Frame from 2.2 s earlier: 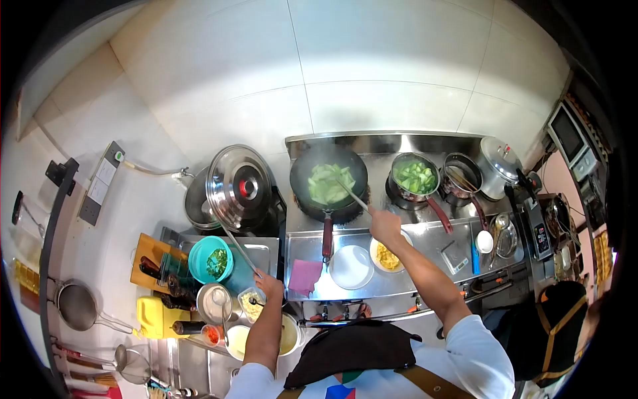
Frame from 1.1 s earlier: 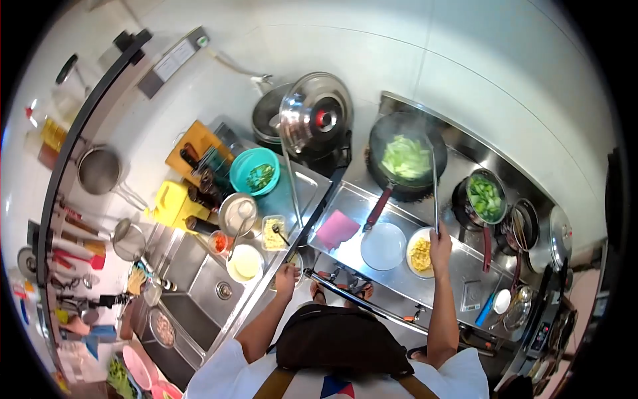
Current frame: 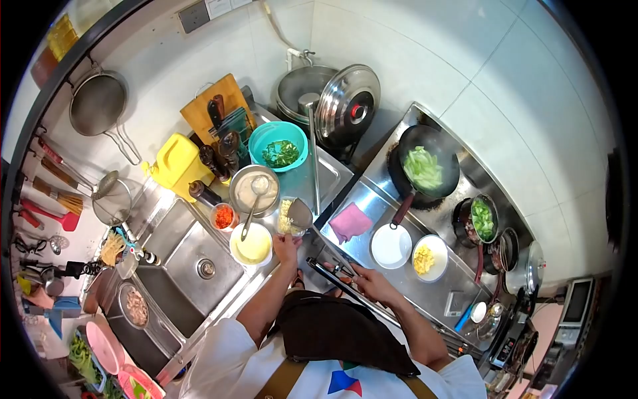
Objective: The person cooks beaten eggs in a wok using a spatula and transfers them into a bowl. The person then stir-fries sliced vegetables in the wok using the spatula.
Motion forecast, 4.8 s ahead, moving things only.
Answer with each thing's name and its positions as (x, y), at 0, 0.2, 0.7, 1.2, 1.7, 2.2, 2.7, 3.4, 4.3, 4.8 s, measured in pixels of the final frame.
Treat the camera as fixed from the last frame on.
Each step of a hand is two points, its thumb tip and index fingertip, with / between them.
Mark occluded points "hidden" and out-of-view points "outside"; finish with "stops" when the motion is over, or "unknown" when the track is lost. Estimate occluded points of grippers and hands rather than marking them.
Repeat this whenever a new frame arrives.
long metal spatula: (325, 242) (323, 246) (352, 243) (457, 187) (394, 214) (298, 257) (302, 257) (314, 262) (460, 198) (449, 197)
slim dark sauce bottle: (204, 195) (204, 195) (204, 195) (204, 195) (204, 195) (204, 195) (204, 195) (204, 195) (197, 199) (253, 188)
left hand: (289, 232)/(286, 234) (290, 231)/(287, 233) (288, 227)/(286, 228) (287, 222)/(285, 224) (286, 269)/(288, 272) (247, 262)/(239, 260) (249, 263)/(242, 262) (234, 254)/(229, 255) (204, 195)/(186, 193) (269, 179)/(240, 164)
right hand: (354, 277)/(348, 263) (351, 278)/(343, 265) (381, 279)/(371, 271) (447, 239)/(456, 224) (416, 256)/(412, 245) (336, 285)/(326, 267) (341, 284)/(336, 271) (354, 296)/(343, 286) (459, 235)/(464, 223) (450, 221)/(449, 215)

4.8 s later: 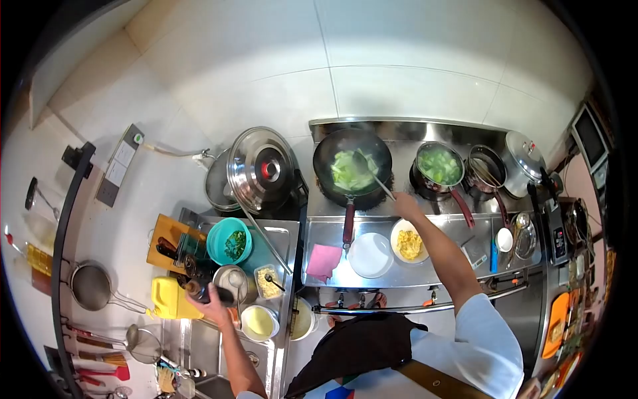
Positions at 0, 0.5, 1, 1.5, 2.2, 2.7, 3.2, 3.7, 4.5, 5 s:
long metal spatula: (379, 183) (392, 175) (411, 163) (404, 166) (373, 188) (385, 158) (362, 169) (356, 180) (364, 163) (376, 194)
slim dark sauce bottle: (209, 293) (313, 205) (321, 198) (328, 193) (221, 282) (196, 313) (201, 309) stops
left hand: (210, 284)/(189, 285) (328, 212)/(311, 201) (338, 192)/(328, 183) (343, 199)/(326, 189) (219, 274)/(196, 275) (190, 305)/(179, 311) (198, 312)/(182, 314) (205, 292)/(191, 293) (189, 283)/(183, 289) (182, 277)/(177, 277)
right hand: (394, 202)/(392, 197) (410, 198)/(408, 192) (427, 193)/(425, 187) (425, 191)/(422, 184) (398, 209)/(395, 201) (412, 164)/(416, 165) (386, 172)/(387, 173) (375, 175)/(377, 179) (382, 182)/(380, 176) (395, 221)/(391, 205)

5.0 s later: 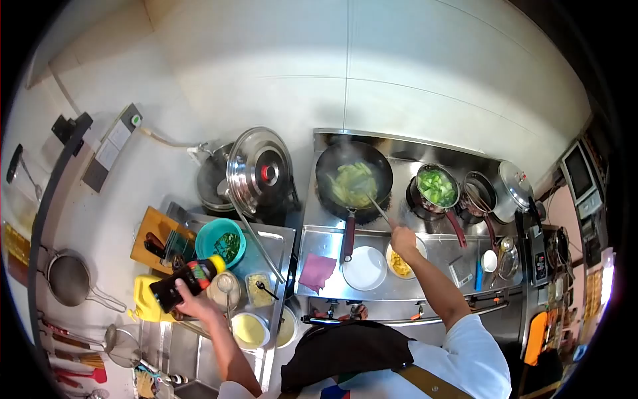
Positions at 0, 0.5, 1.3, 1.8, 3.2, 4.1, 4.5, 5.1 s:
long metal spatula: (380, 209) (388, 217) (388, 217) (397, 191) (372, 209) (375, 209) (383, 212) (383, 212)
red-labelled sauce bottle with yellow cap: (186, 282) (302, 221) (335, 194) (350, 150) (197, 260) (182, 286) stops
large dark bottle with yellow cap: (183, 269) (183, 269) (183, 269) (183, 269) (183, 269) (183, 269) (183, 265) (245, 239)
left hand: (178, 282)/(170, 281) (288, 216)/(291, 211) (332, 186)/(326, 178) (360, 143)/(349, 136) (204, 253)/(190, 253) (198, 286)/(184, 292) (193, 267)/(177, 272) (222, 237)/(227, 229)
right hand: (396, 237)/(393, 222) (351, 211)/(342, 216) (381, 200)/(369, 201) (403, 224)/(402, 213) (342, 224)/(334, 223) (371, 247)/(370, 240) (350, 251)/(350, 241) (286, 242)/(288, 224)

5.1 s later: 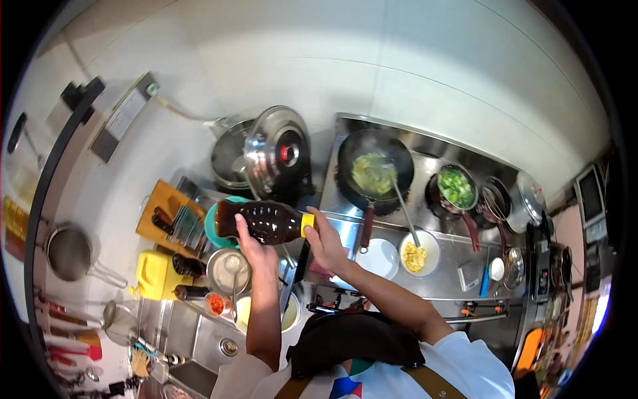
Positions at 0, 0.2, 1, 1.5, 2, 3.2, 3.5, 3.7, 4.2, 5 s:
long metal spatula: (404, 206) (404, 206) (428, 180) (412, 187) (412, 201) (405, 202) (407, 200) (429, 202) (435, 189) (433, 208)
large dark bottle with yellow cap: (263, 221) (318, 216) (399, 102) (368, 126) (283, 203) (190, 247) stops
black wok with red handle: (375, 168) (375, 168) (375, 168) (375, 168) (375, 168) (375, 168) (375, 168) (376, 167) (385, 170) (395, 180)
left hand: (238, 218)/(244, 209) (294, 205)/(304, 202) (409, 104)/(395, 97) (370, 115)/(354, 111) (267, 198)/(255, 196) (200, 250)/(186, 258) (290, 225)/(282, 218) (370, 225)/(361, 223) (392, 248)/(386, 245) (409, 355)/(403, 350)
right hand: (308, 229)/(311, 210) (363, 215)/(365, 206) (427, 212)/(429, 202) (414, 215)/(415, 205) (336, 219)/(328, 211) (423, 228)/(423, 218) (419, 218)/(416, 212) (441, 221)/(438, 215) (440, 208)/(436, 203) (439, 212)/(437, 211)

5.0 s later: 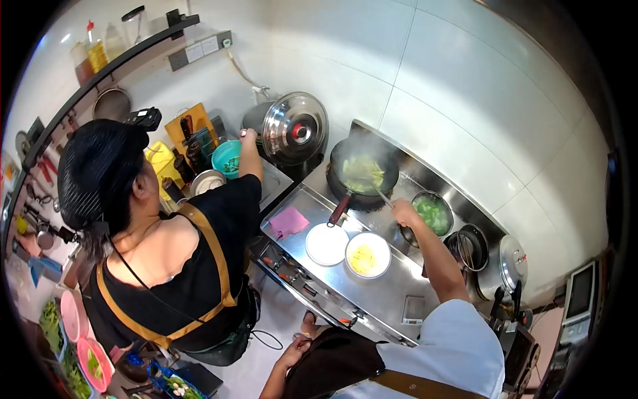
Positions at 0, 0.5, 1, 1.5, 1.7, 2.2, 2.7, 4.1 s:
long metal spatula: (382, 195) (389, 199) (405, 193) (397, 180) (407, 180) (383, 176) (409, 177) (389, 169)
left hand: (310, 343)/(309, 339) (314, 343)/(309, 339) (307, 352)/(305, 347) (296, 366)/(296, 362) (296, 366)/(296, 363) (294, 366)/(294, 364) (296, 363)/(298, 361) (263, 216)/(262, 215)
right hand: (393, 210)/(392, 211) (407, 212)/(406, 210) (429, 198)/(428, 196) (407, 187)/(407, 191) (419, 180)/(423, 180) (396, 192)/(396, 188) (423, 183)/(427, 188) (399, 174)/(401, 175)

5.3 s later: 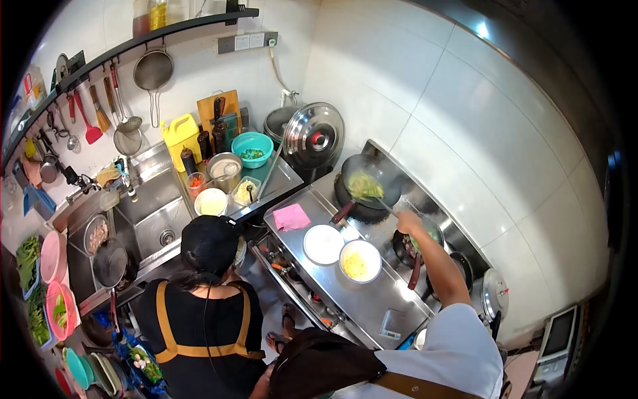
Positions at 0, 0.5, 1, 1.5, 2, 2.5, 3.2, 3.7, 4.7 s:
long metal spatula: (386, 206) (391, 210) (389, 213) (394, 226) (387, 222) (383, 224) (380, 230) stops
left hand: (277, 362)/(279, 361) (283, 366)/(285, 365) (298, 390)/(297, 389) (297, 388)/(296, 386) (296, 387)/(296, 385) (296, 389)/(297, 387) (291, 389)/(291, 388) stops
right hand: (402, 223)/(400, 219) (396, 227)/(397, 221) (391, 232)/(393, 225) (393, 245)/(396, 234) (384, 247)/(385, 240) (378, 254)/(377, 249) (375, 258)/(376, 254) (374, 253)/(372, 255) (378, 252)/(375, 253)

